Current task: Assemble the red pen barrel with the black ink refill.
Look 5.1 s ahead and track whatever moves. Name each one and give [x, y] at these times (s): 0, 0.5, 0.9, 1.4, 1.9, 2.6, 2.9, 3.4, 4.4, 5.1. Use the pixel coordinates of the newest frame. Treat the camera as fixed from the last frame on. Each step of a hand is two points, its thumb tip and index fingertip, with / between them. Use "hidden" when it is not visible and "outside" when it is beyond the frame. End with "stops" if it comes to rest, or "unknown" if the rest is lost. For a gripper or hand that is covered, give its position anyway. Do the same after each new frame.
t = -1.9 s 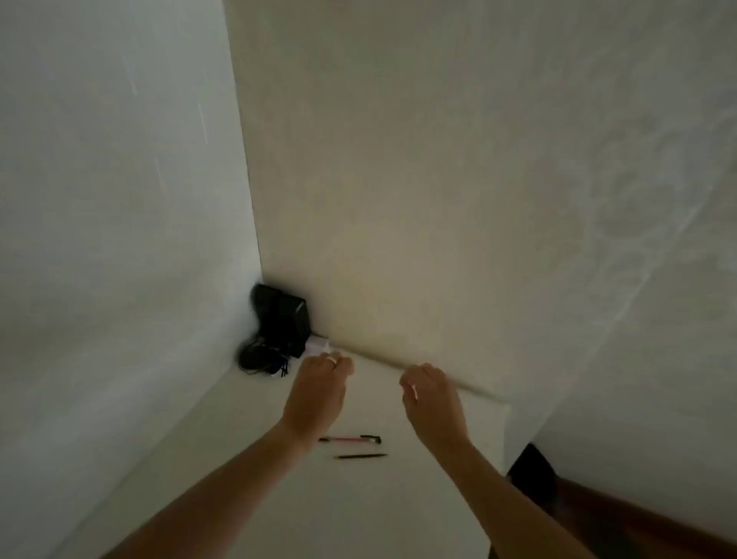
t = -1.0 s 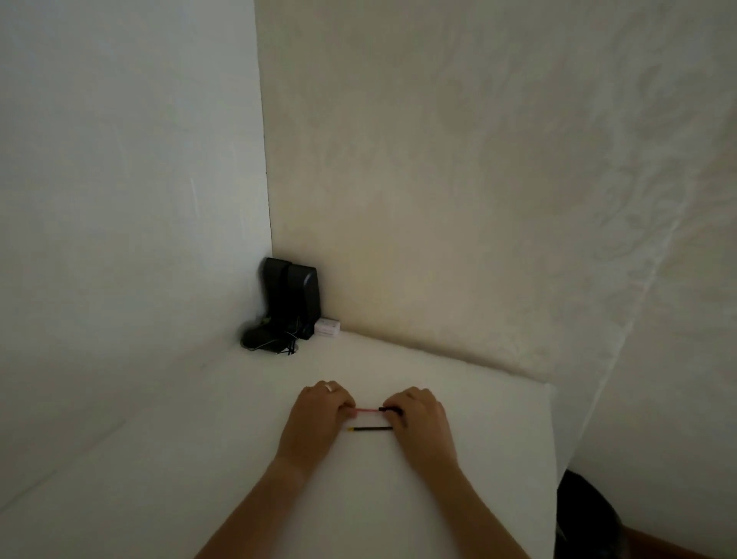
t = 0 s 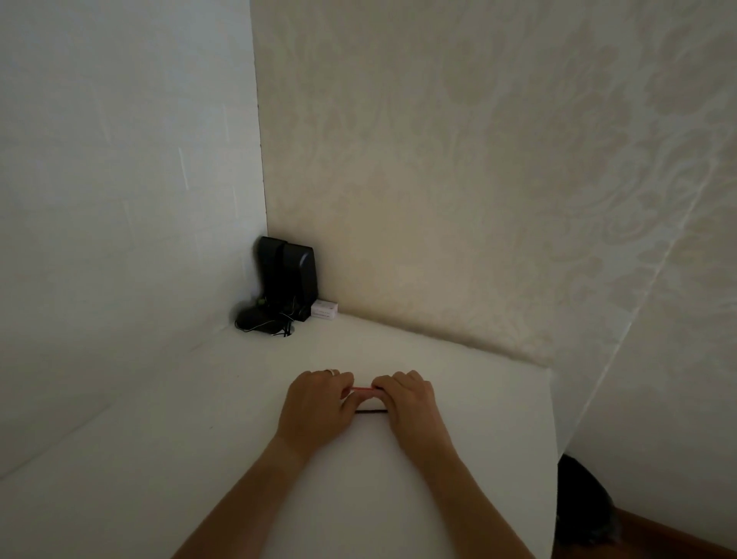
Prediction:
clear pen barrel: [359, 388] [354, 391] [367, 384] [349, 371] [355, 379] [365, 387] stops
black pen cap: hidden hidden [383, 385] [404, 375] [405, 384] hidden hidden hidden hidden hidden
gold pen tip: hidden hidden hidden [367, 368] [376, 378] hidden hidden hidden [386, 387] [386, 387]
left hand: [369, 389]/[339, 401] [374, 390]/[326, 413] [368, 385]/[362, 381] [352, 368]/[335, 384] [347, 378]/[356, 378] [357, 384]/[365, 384] [358, 384]/[365, 386] [359, 379]/[362, 381] stops
right hand: [381, 386]/[374, 389] [390, 395]/[372, 388] [387, 384]/[380, 386] [411, 379]/[404, 381] [418, 392]/[408, 388] [388, 384]/[384, 395] [386, 385]/[386, 398] [386, 382]/[386, 388] [385, 387]/[386, 387] [384, 387]/[385, 381]

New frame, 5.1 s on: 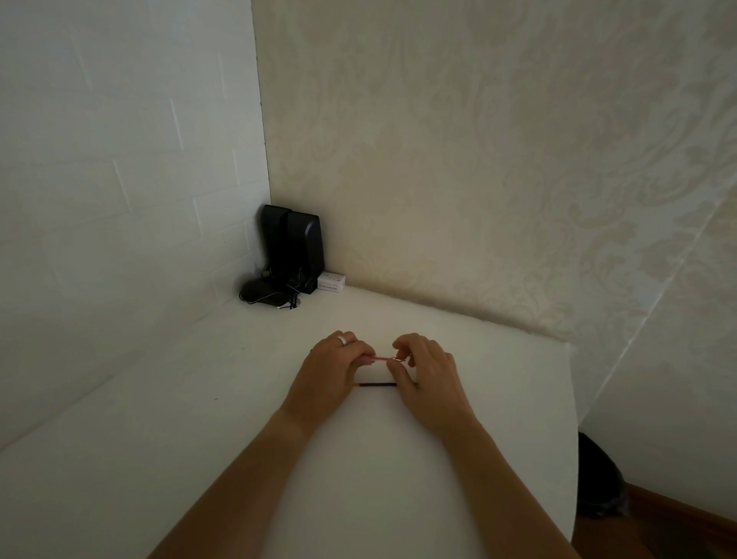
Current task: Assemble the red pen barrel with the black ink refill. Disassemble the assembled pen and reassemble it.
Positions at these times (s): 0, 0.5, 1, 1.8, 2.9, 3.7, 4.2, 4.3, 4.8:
clear pen barrel: [378, 358] [377, 357] [378, 359] [366, 358] [292, 354] [294, 355] [299, 351] [297, 351] [260, 362]
red ink refill: hidden hidden hidden hidden [374, 354] [375, 358] [380, 360] [381, 360] [399, 340]
gold pen tip: [397, 360] [397, 358] hidden hidden [407, 353] [412, 362] [416, 368] stops
left hand: [370, 351]/[371, 353] [368, 349]/[371, 353] [370, 350]/[372, 354] [376, 354]/[377, 349] [359, 354]/[364, 354] [364, 357]/[366, 358] [374, 358]/[372, 358] [376, 358]/[370, 358] [326, 344]/[325, 352]
right hand: [395, 360]/[395, 353] [393, 363]/[398, 354] [397, 357]/[396, 363] [400, 364]/[398, 361] [417, 358]/[408, 349] [419, 363]/[417, 358] [393, 361]/[391, 355] [397, 359]/[395, 358] [434, 350]/[427, 350]

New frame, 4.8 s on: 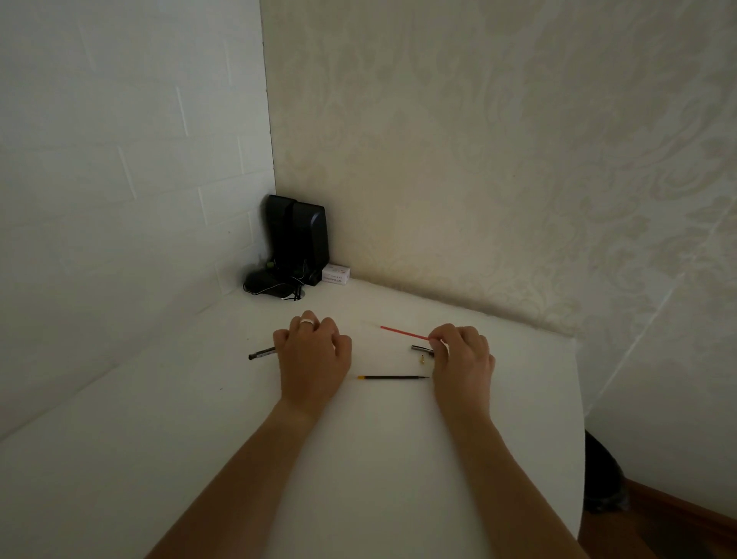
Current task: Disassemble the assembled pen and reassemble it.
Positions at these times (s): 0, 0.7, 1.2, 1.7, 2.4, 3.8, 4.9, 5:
clear pen barrel: [265, 353] [302, 347] [309, 348] [295, 349] [293, 348] [308, 351] stops
red ink refill: [405, 333] [393, 357] stops
black ink refill: [391, 377] [391, 377] [396, 368] [390, 348] [396, 345] [390, 350] hidden hidden
left hand: [332, 336]/[330, 344] [368, 354]/[372, 357] [377, 360]/[375, 362] [365, 345]/[363, 347] [360, 340]/[359, 347] [376, 349]/[378, 350] [378, 346]/[384, 349] [375, 347]/[384, 349]
right hand: [440, 344]/[433, 343] [422, 347]/[419, 343] [409, 351]/[406, 349] [412, 349]/[404, 350] [417, 348]/[409, 347] [411, 350]/[408, 347] [423, 356]/[418, 354] [417, 357]/[412, 354]

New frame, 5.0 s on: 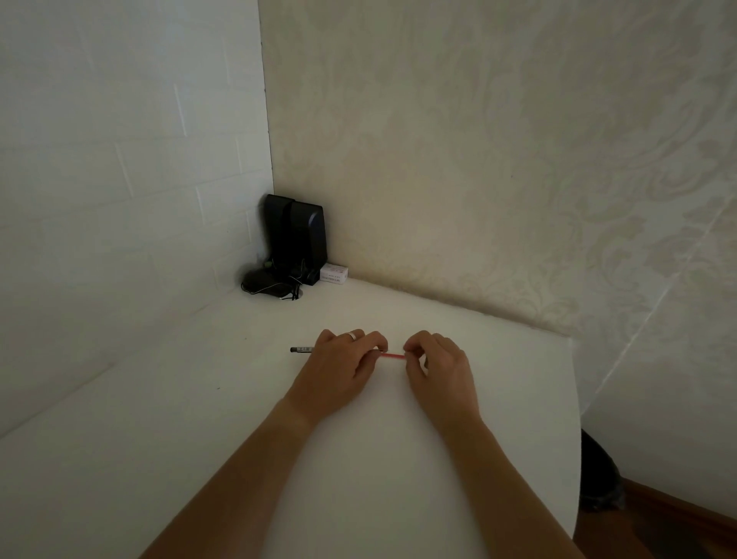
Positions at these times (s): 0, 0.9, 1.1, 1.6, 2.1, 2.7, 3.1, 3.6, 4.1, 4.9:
left hand: [373, 346]/[382, 348] [376, 353]/[380, 358] [380, 356]/[383, 360] [385, 356]/[383, 357] [375, 357]/[382, 356] stops
right hand: [415, 356]/[410, 353] [402, 356]/[399, 355] [398, 359]/[395, 358] [394, 362]/[392, 357] [394, 358]/[392, 359] [392, 360]/[393, 359] [394, 363]/[393, 355] [392, 366]/[392, 361] [391, 366]/[391, 360] [395, 356]/[397, 366]

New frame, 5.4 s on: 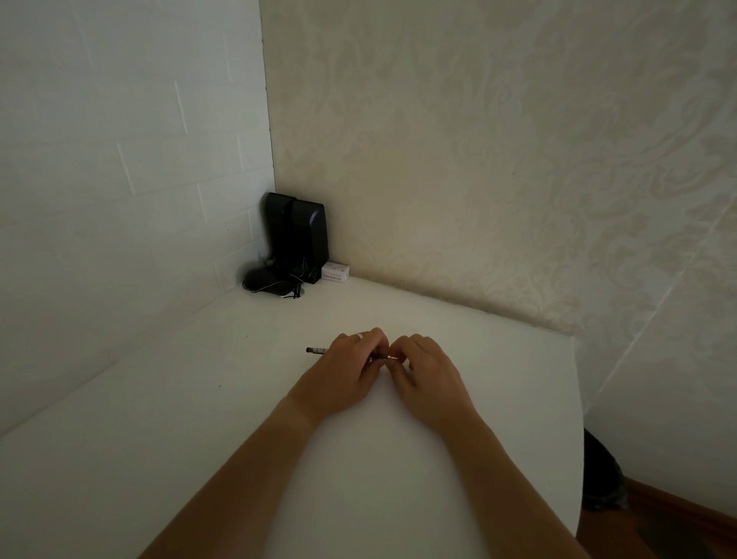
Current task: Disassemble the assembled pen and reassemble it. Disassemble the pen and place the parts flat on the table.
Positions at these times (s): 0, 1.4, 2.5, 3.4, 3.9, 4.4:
clear pen barrel: [319, 350] [375, 354] stops
black pen cap: hidden hidden [426, 340] [416, 345] [398, 350] [399, 355]
left hand: [380, 356]/[382, 356] [378, 349]/[383, 350] [372, 348]/[379, 347] [370, 343]/[378, 344] [373, 348]/[382, 347] [372, 355]/[379, 349]
right hand: [394, 361]/[395, 362] [396, 357]/[393, 362] [439, 351]/[433, 343] [430, 349]/[423, 345] [411, 353]/[404, 350] [408, 357]/[400, 356]

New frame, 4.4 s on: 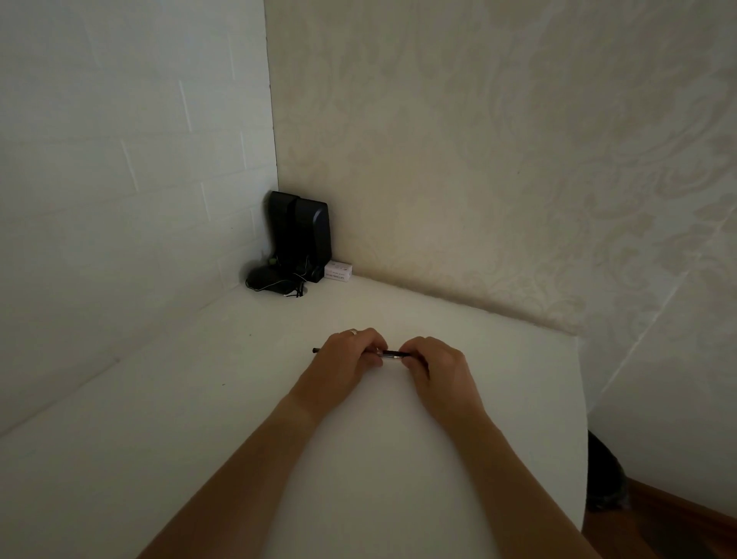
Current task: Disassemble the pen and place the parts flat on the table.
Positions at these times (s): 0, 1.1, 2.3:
left hand: [375, 354]/[383, 349] [380, 358]/[386, 353] [360, 348]/[365, 351]
right hand: [411, 356]/[403, 356] [414, 365]/[412, 363] [431, 362]/[426, 361]

